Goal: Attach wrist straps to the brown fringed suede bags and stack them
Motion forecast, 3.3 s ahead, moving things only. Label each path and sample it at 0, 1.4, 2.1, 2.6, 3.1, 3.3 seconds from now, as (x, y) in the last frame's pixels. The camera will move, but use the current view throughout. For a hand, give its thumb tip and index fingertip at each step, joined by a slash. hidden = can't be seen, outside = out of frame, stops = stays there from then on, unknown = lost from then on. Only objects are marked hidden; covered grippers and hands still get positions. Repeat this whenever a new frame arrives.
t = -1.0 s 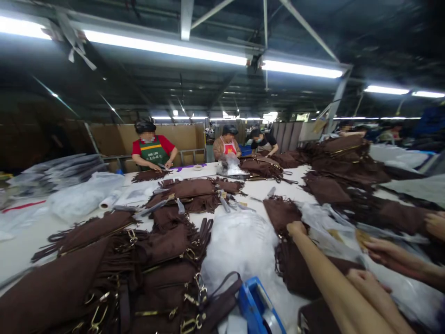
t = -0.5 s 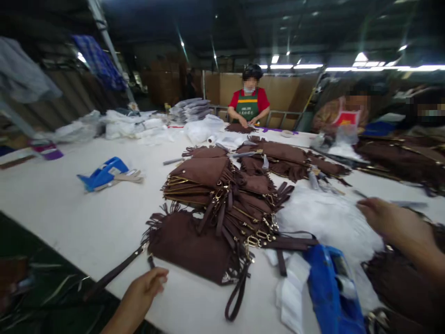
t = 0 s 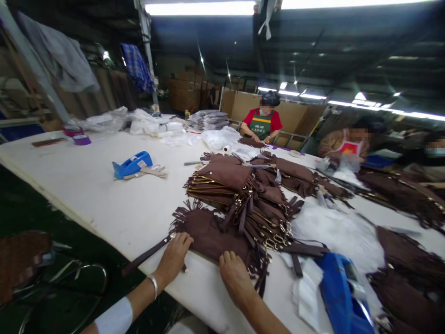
brown fringed suede bag with straps: (211, 236) (214, 253) (211, 244) (215, 244) (218, 247) (219, 246)
left hand: (185, 249)/(195, 243) (173, 273)/(177, 264) unknown
right hand: (229, 267)/(223, 263) (247, 284)/(239, 281) (245, 274)/(242, 267) (245, 268)/(242, 264) (320, 310)/(322, 305) (327, 305)/(322, 307)

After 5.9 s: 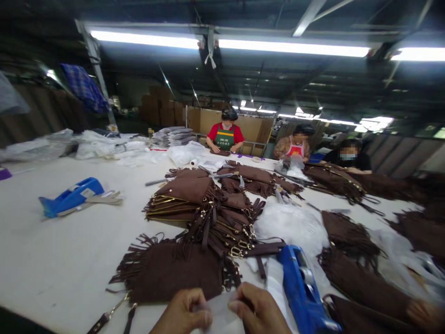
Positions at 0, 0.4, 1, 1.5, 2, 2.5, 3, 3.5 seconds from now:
small translucent plastic sleeve: (221, 312) outside outside outside outside outside outside outside

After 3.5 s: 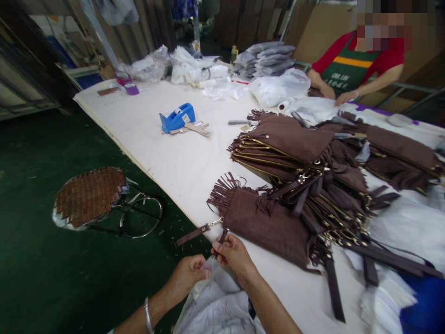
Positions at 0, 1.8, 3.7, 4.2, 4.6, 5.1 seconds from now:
small translucent plastic sleeve: (203, 276) (218, 254) (226, 250) (220, 261) (227, 259) (222, 263)
left hand: (213, 273)/(206, 274) (216, 252)/(218, 258) (233, 242)/(225, 242) (221, 239)/(220, 245) (226, 234)/(224, 243) (228, 236)/(224, 245)
right hand: (214, 243)/(219, 242) (224, 250)/(223, 260) unknown

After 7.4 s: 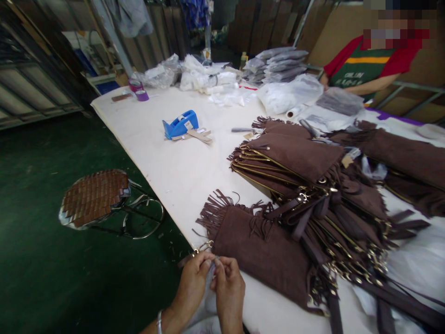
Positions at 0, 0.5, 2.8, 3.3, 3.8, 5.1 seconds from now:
brown fringed suede bag with straps: (261, 250) (261, 250) hidden hidden hidden (252, 250)
piece of clear tape: hidden hidden outside outside outside (206, 261)
right hand: (219, 261)/(217, 264) (221, 264)/(217, 264) outside outside outside (209, 258)/(207, 263)

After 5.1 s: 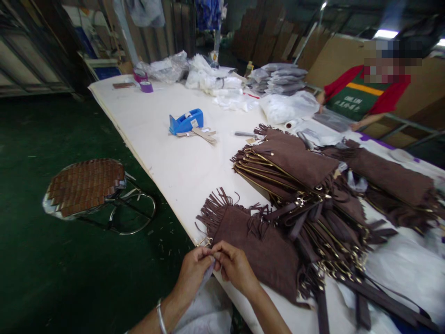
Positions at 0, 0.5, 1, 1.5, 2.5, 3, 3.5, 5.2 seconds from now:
brown fringed suede bag with straps: (256, 246) (257, 244) (257, 246) (256, 247) (258, 252) (261, 254) (261, 255) (256, 254)
small translucent plastic sleeve: (208, 272) (206, 274) (205, 276) (205, 278) (210, 270) (211, 271) (208, 276) (206, 285)
left hand: (214, 259)/(216, 260) (213, 260)/(216, 258) (214, 257)/(216, 258) (215, 253)/(214, 257) (217, 257)/(214, 259) (221, 259)/(216, 262) (220, 261)/(215, 262) (211, 272)/(210, 269)
right hand: (216, 252)/(213, 257) (217, 253)/(212, 256) (219, 254)/(218, 238) (220, 253)/(219, 261) (214, 270)/(211, 263) (218, 271)/(216, 259) (215, 271)/(210, 262) (216, 275)/(209, 274)

